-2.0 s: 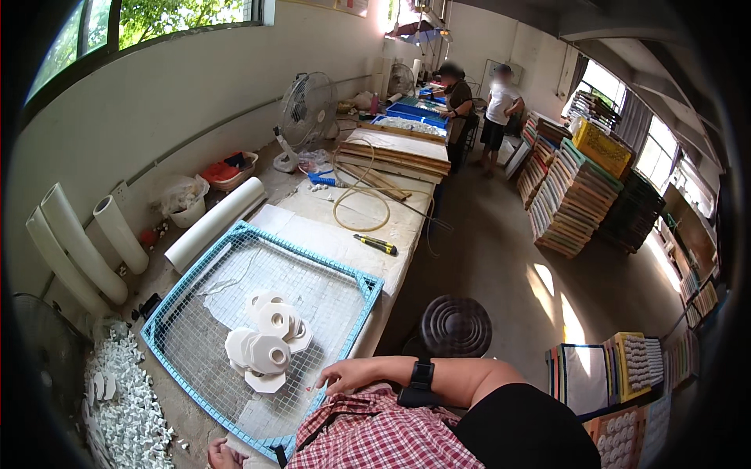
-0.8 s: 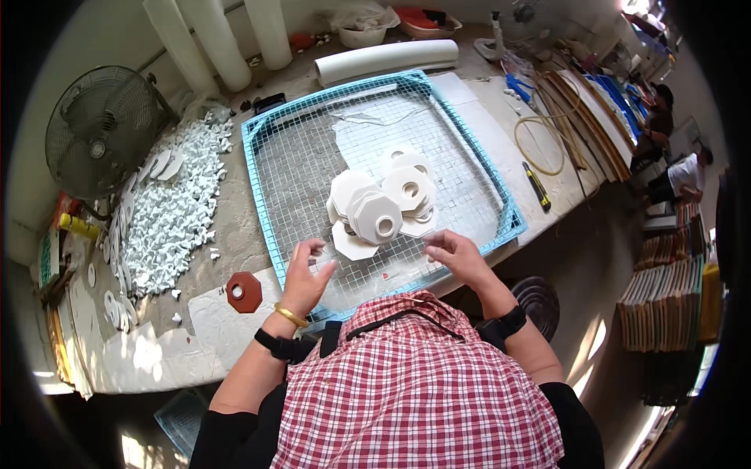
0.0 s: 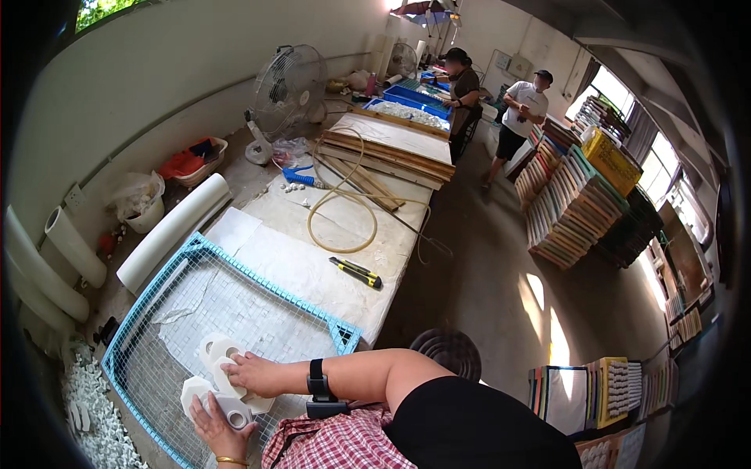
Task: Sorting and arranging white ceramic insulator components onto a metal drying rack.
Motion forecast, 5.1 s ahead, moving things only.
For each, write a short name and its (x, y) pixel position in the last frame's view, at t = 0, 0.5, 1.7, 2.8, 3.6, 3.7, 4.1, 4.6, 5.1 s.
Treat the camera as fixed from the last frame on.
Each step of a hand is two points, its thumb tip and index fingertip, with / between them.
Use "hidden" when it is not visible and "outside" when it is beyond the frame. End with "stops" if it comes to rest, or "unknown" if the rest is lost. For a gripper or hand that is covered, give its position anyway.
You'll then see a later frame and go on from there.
white octagonal ceramic plate: hidden hidden (165, 356) (116, 368) stops
white octagonal ceramic plate: (232, 413) (224, 424) (196, 457) (165, 429) (159, 426) (159, 426) (138, 396) stops
left hand: (254, 434)/(205, 398) (236, 441)/(200, 421) (159, 460)/(161, 447) (132, 441)/(133, 428) (129, 439)/(128, 427) (129, 441)/(129, 428) (132, 453)/(133, 438) (135, 458)/(136, 444) (136, 451)/(136, 437)
right hand: (253, 394)/(236, 383) (249, 398)/(241, 392) (157, 356)/(157, 344) (110, 366)/(110, 353) (153, 434)/(136, 426) (151, 434)/(136, 427) (134, 412)/(126, 403) (134, 424)/(125, 413) (150, 440)/(139, 438)

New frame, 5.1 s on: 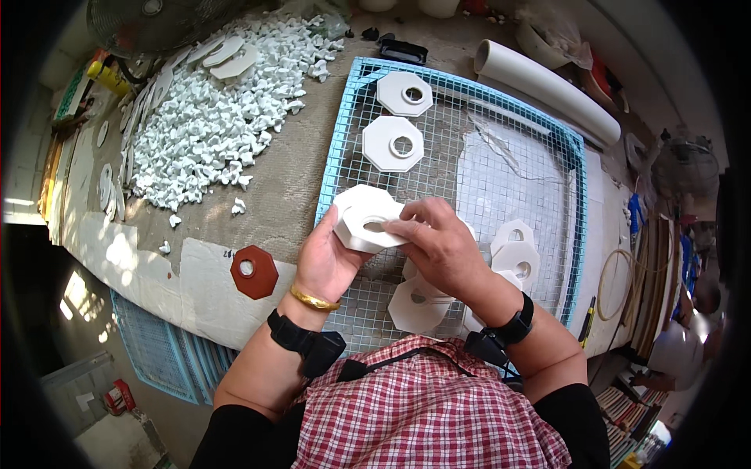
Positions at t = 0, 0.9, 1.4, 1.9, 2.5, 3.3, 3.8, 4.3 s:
white octagonal ceramic plate: (374, 225) (462, 102) stops
white octagonal ceramic plate: (358, 205) (407, 209) (408, 189) (466, 162) (453, 158) stops
white octagonal ceramic plate: (446, 266) (446, 266) (446, 266) (446, 266) (450, 263) (462, 258) (513, 122) (515, 124)
left hand: (333, 207)/(363, 196) (392, 196)/(398, 179) (392, 180)/(399, 167) (418, 180)/(428, 171) (458, 292)/(459, 231) (446, 288)/(449, 222) (449, 272)/(450, 229) (443, 268)/(447, 235)
right hand: (404, 244)/(394, 226) (481, 105)/(486, 106) (436, 204)/(434, 174) (478, 174)/(480, 156) (472, 159)/(480, 151) (477, 259)/(489, 227) (520, 129)/(534, 128) (516, 125)/(531, 120)

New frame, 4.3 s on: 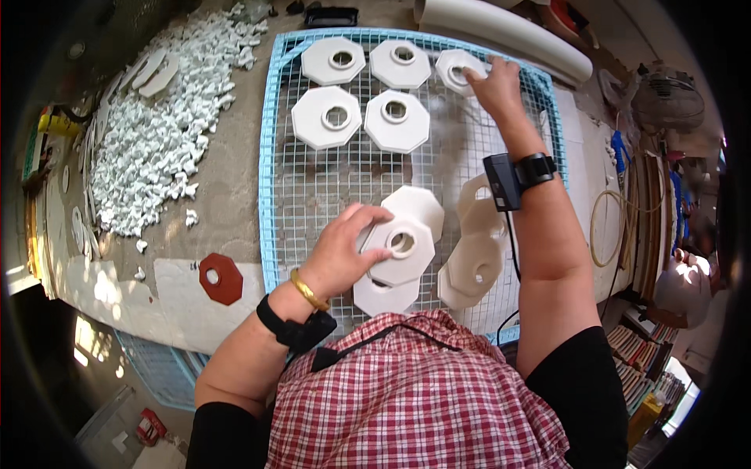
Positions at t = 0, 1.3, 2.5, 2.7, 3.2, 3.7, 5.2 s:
white octagonal ceramic plate: (399, 250) (504, 78) (510, 84) stops
white octagonal ceramic plate: (482, 197) (482, 197) (514, 162) (485, 127) (466, 121) (460, 122) (458, 125)
white octagonal ceramic plate: hidden (389, 216) (411, 242) (415, 243) (414, 243) (404, 225) (513, 139)
left hand: (388, 253)/(386, 216) (378, 208)/(374, 184) (402, 234)/(400, 222) (404, 234)/(402, 221) (404, 235)/(402, 219) (385, 217)/(383, 207) (408, 261)/(408, 217)
right hand: (458, 73)/(478, 65) (518, 81)/(525, 85) (526, 178)/(528, 172) (501, 138)/(503, 128) (479, 152)/(482, 138) (465, 163)/(466, 144) (530, 148)/(541, 135)

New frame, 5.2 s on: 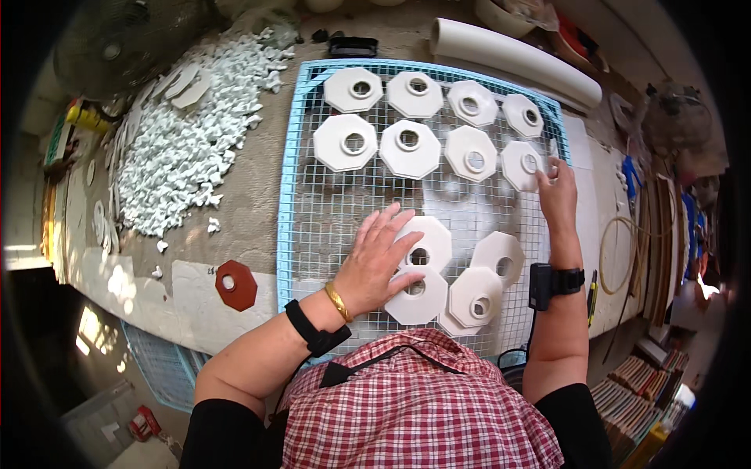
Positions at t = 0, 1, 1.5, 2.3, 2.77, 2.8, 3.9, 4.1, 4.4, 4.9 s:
white octagonal ceramic plate: (345, 142) (330, 148) (332, 146) (332, 146) (332, 146) (332, 146) (334, 147) (331, 153) stops
white octagonal ceramic plate: (414, 95) (414, 95) (414, 95) (414, 95) (414, 95) (414, 95) (403, 85) stops
white octagonal ceramic plate: (410, 149) (392, 149) (390, 143) (391, 139) (388, 138) (389, 138) (391, 135) (391, 135) (393, 136) (391, 141)
white octagonal ceramic plate: (473, 103) (473, 103) (473, 103) (473, 103) (473, 103) (473, 103) (473, 103) (465, 95) (467, 97) (458, 91)
left hand: (416, 275)/(418, 233) (336, 177)/(332, 157) (339, 137)/(337, 113) (343, 113)/(349, 88) (345, 115)/(350, 91) (345, 115)/(350, 91) (352, 165)/(346, 127) (350, 173)/(344, 135) (391, 189)/(399, 149) (392, 192)/(402, 158)
right hand: (538, 173)/(549, 161) (386, 179)/(380, 156) (387, 174)/(378, 151) stops

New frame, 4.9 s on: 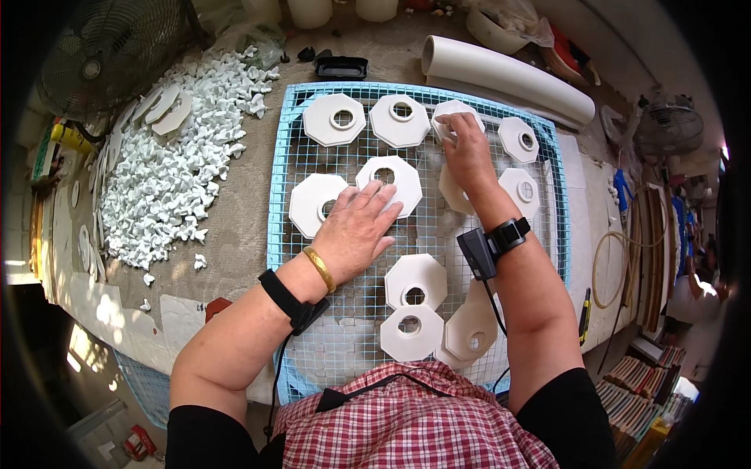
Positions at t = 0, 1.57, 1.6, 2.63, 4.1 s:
white octagonal ceramic plate: (320, 205) (316, 195) (315, 193) (316, 176) (311, 176)
left hand: (389, 239)/(399, 204) (324, 229)/(320, 209) (324, 227)/(320, 207) (321, 209)/(322, 190) (373, 243)/(382, 209)
right hand: (446, 140)/(441, 121) (379, 219)/(376, 183) (378, 218)/(375, 182) (377, 217)/(378, 184) (490, 199)/(506, 178)

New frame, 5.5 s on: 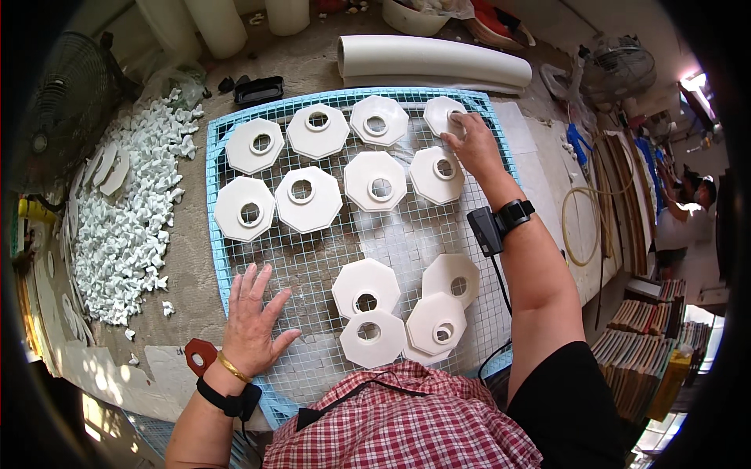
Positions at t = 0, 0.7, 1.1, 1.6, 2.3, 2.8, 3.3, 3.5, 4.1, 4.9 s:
white octagonal ceramic plate: (451, 280) (451, 280) (451, 280) (451, 280) (464, 304) (510, 207) (496, 176) (497, 176) (488, 183) (488, 183)
white octagonal ceramic plate: (372, 339) (372, 339) (372, 339) (372, 339) (376, 339) (374, 341) (374, 345) (375, 348) (387, 339) (268, 296)
right hand: (445, 135)/(454, 118) (435, 203)/(444, 174) (435, 193)/(442, 169) (431, 201)/(438, 178) (483, 307)/(483, 295) (518, 246)/(517, 219) (499, 204)/(500, 185) (501, 202)/(500, 185) (435, 316)/(422, 299) (387, 350)/(376, 322)

